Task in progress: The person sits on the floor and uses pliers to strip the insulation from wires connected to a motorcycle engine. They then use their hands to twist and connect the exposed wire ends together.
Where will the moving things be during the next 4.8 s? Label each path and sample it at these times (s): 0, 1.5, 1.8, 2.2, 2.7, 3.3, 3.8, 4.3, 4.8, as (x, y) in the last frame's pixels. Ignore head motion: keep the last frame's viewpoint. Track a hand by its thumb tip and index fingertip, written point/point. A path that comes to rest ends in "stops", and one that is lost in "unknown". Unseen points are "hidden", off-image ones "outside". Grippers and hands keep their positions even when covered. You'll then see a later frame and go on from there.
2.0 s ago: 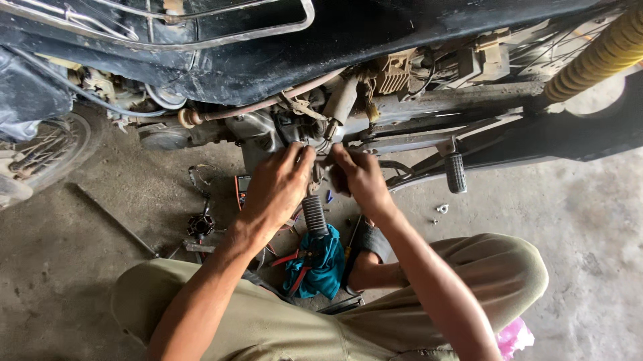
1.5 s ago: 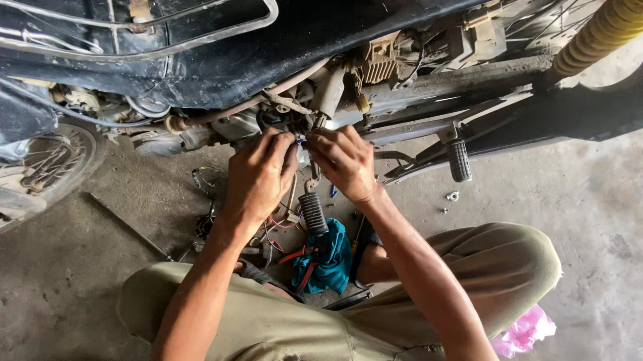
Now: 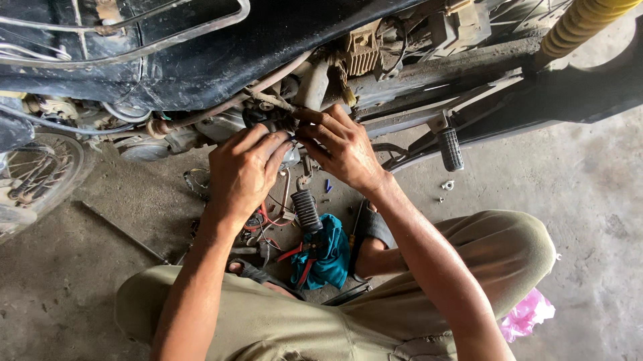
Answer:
small lighter: hidden outside outside outside (234, 339) (284, 179) (287, 168) (299, 162) (287, 165)
black-sheathed engine cable: (251, 117) hidden hidden hidden (235, 160) stops
blue harness wires: (294, 138) hidden hidden hidden (268, 163) stops
left hand: (286, 147)/(287, 145) outside outside (217, 298)/(205, 289) (214, 292)/(210, 278) (291, 160)/(305, 169) (278, 162)/(299, 170) (307, 155)/(299, 157) (281, 166)/(297, 167)

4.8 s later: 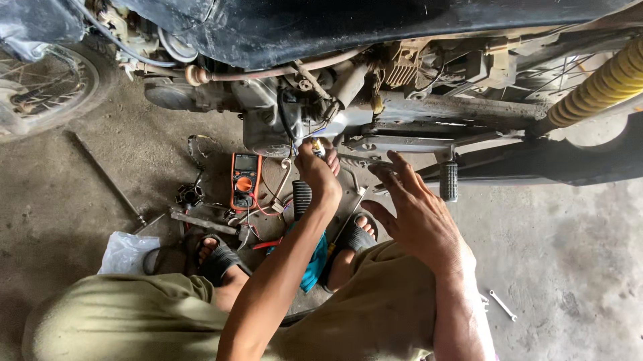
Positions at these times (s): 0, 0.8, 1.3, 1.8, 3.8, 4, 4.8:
small lighter: (318, 148) (328, 144) (323, 146) (343, 159) (333, 217) hidden hidden
left hand: (311, 149)/(326, 154) (321, 147)/(335, 150) (315, 149)/(330, 151) (330, 157)/(348, 167) (337, 243)/(335, 245) (335, 249)/(336, 244) (296, 172)/(311, 167)
right hand: (366, 212)/(374, 171) (369, 213)/(375, 171) (368, 213)/(373, 171) (381, 211)/(394, 167) unknown

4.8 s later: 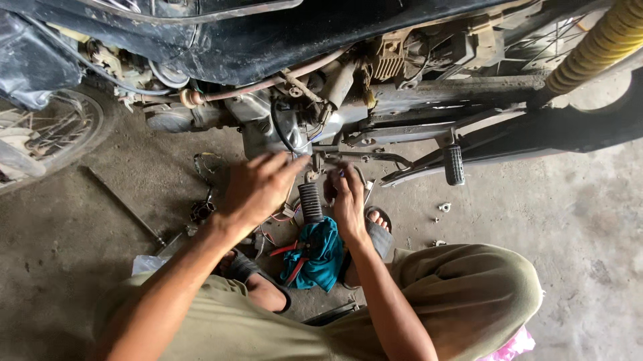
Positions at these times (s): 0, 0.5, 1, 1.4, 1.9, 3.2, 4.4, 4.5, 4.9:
left hand: (293, 175)/(307, 168) (293, 167)/(302, 163) (298, 162)/(304, 159) (307, 164)/(309, 161) (309, 163)/(310, 160) (295, 159)/(299, 157) (298, 167)/(302, 162) (292, 163)/(298, 157) (297, 157)/(302, 153)
right hand: (337, 177)/(332, 167) (315, 177)/(311, 170) (337, 178)/(334, 164) (335, 159)/(331, 161) (333, 157)/(328, 154) (320, 167)/(325, 158) (309, 168)/(309, 166) (312, 166)/(312, 168) (322, 146)/(318, 148)

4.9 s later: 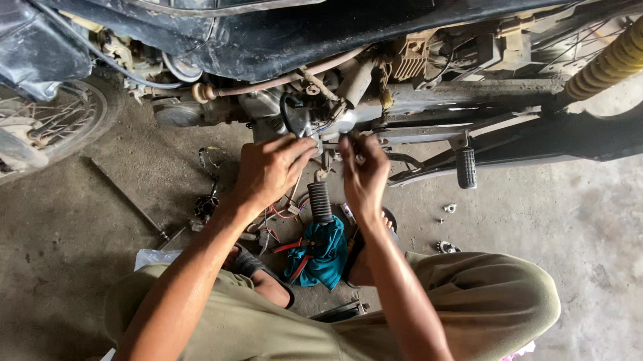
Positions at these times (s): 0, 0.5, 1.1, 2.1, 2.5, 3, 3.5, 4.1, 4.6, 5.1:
black-sheathed engine cable: (285, 116) (287, 107) (288, 115) (282, 107) (304, 104) (314, 105) stops
blue harness wires: (327, 124) (321, 127) (324, 135) (322, 131) (345, 133) (357, 136) (361, 137) (361, 131) (362, 134) (358, 137)
left hand: (312, 155)/(317, 151) (315, 143)/(315, 143) (319, 162)/(322, 160) (309, 138)/(312, 131) (337, 130)/(342, 126) (355, 133)/(360, 131) (363, 139)/(360, 138) (360, 137)/(358, 132) (356, 136)/(356, 132) (353, 139)/(354, 134)
right hand: (339, 145)/(334, 146) (327, 130)/(325, 128) (331, 143)/(326, 140) (322, 131)/(320, 124) (345, 135)/(344, 129) (359, 136)/(361, 131) (371, 129)/(368, 143) (374, 131)/(372, 132) (368, 138)/(373, 133) (368, 131)/(370, 157)

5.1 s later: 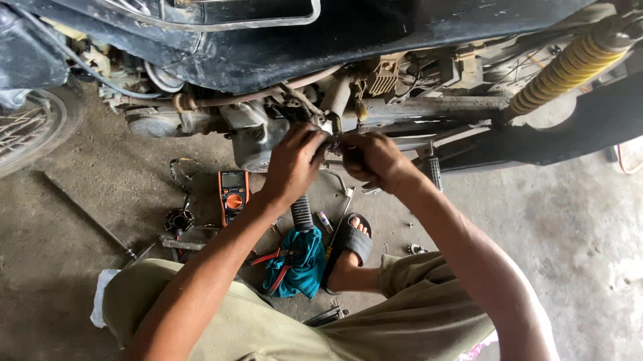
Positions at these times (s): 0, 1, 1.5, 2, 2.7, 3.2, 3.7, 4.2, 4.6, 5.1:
black-sheathed engine cable: (290, 117) (287, 116) (278, 113) (276, 112) (277, 112) (274, 112) (278, 126) (278, 126) (281, 125) (274, 124)
blue harness wires: (335, 146) (328, 145) (324, 141) (321, 142) (319, 139) (312, 139) (322, 145) (321, 149) (319, 146) (309, 144)
left hand: (330, 149)/(331, 143) (323, 147)/(324, 144) (317, 148)/(315, 144) (314, 149)/(313, 144) (306, 147)/(307, 145) (303, 147)/(304, 145) (317, 159)/(319, 157) (312, 160)/(315, 156) (311, 159)/(313, 157) (309, 156)/(307, 152)
right hand: (344, 141)/(347, 165) (342, 147)/(342, 149) (331, 132)/(342, 161) (337, 150)/(338, 145) (325, 146)/(329, 138) (326, 141)/(321, 138) (325, 149)/(328, 149) (334, 150)/(329, 146) (329, 148)/(328, 145) (341, 154)/(339, 148)

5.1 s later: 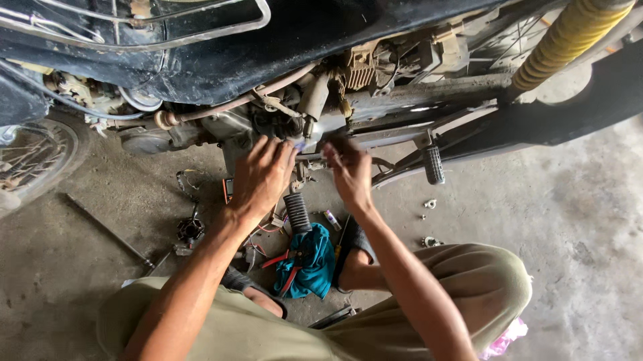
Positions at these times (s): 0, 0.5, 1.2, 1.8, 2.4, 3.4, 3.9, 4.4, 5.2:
small lighter: (333, 220) (333, 220) (333, 220) (332, 219) (317, 232) (262, 177) (297, 163) stops
black-sheathed engine cable: (258, 128) (256, 127) (261, 142) stops
left hand: (294, 157)/(292, 153) (295, 156)/(293, 152) (282, 252)/(284, 250) (306, 231)/(296, 222) (245, 231)/(244, 233) (253, 155)/(266, 169) (298, 135)/(320, 152) (305, 157)/(312, 165) (314, 154)/(313, 164)
right hand: (325, 152)/(325, 146) (299, 157)/(290, 161) (339, 159)/(332, 158) (324, 212)/(331, 207) (314, 223)/(319, 214) (299, 167)/(295, 165) (311, 157)/(309, 168) (317, 158)/(314, 163) (318, 160)/(315, 169)

